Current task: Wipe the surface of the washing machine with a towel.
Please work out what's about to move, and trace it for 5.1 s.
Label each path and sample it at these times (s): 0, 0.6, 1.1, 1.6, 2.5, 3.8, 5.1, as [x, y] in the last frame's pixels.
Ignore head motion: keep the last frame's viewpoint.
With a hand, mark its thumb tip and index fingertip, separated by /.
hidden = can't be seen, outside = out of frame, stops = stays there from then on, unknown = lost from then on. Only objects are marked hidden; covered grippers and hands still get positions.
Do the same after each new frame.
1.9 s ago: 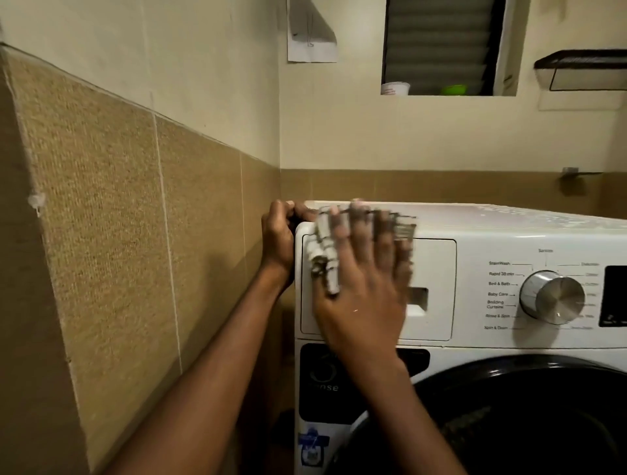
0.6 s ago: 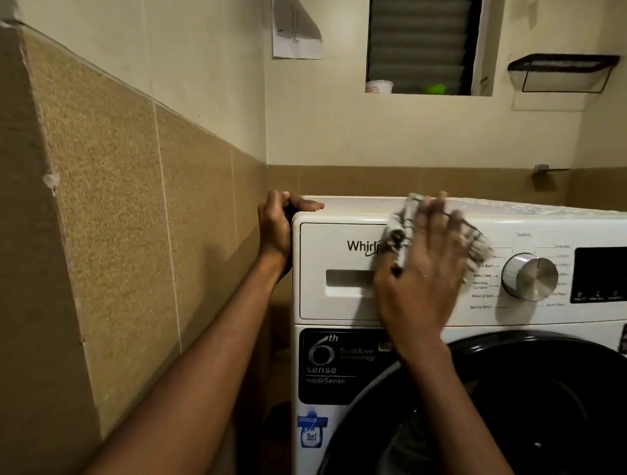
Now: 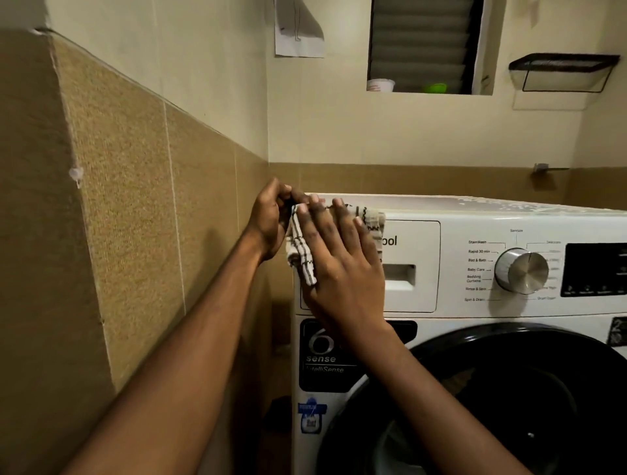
white checkered towel: [333, 238] [423, 230] [436, 226] [409, 245] [427, 266] [355, 270] [371, 289]
right hand: [307, 255]/[311, 207] [395, 235]/[432, 204] [396, 228]/[436, 191] [363, 255]/[403, 211] [415, 271]/[447, 240] [329, 295]/[331, 242] [346, 303]/[353, 270]

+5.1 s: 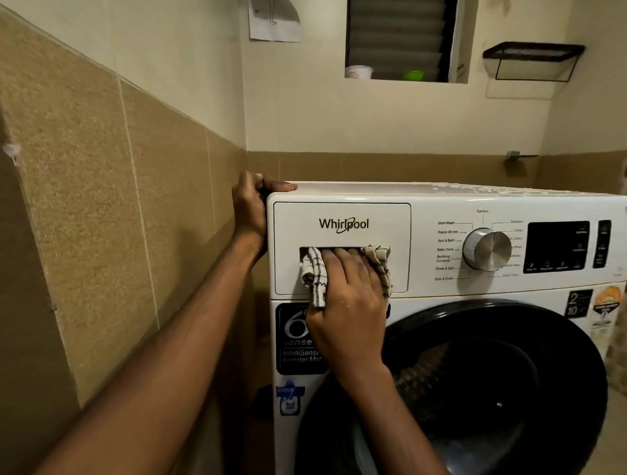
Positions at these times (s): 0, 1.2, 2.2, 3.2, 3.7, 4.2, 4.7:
white checkered towel: [345, 271] [349, 265] [405, 222] [410, 254] [400, 206] [384, 208] [365, 249]
right hand: [320, 286]/[328, 254] [342, 281]/[337, 259] [390, 230]/[403, 200] [377, 268]/[409, 229] [368, 218]/[399, 178] [344, 214]/[377, 174] [325, 260]/[366, 221]

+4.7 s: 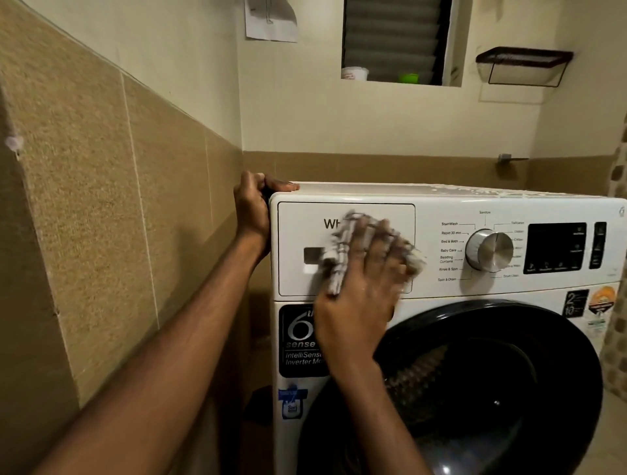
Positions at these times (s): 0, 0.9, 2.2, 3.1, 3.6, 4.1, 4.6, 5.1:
white checkered towel: [370, 250] [407, 208] [379, 192] outside outside outside hidden hidden
left hand: [260, 178]/[285, 191] [260, 180]/[286, 193] [291, 158]/[304, 188] outside outside outside unknown
right hand: [330, 261]/[371, 221] [370, 221]/[404, 178] [369, 220]/[366, 177] outside outside outside unknown

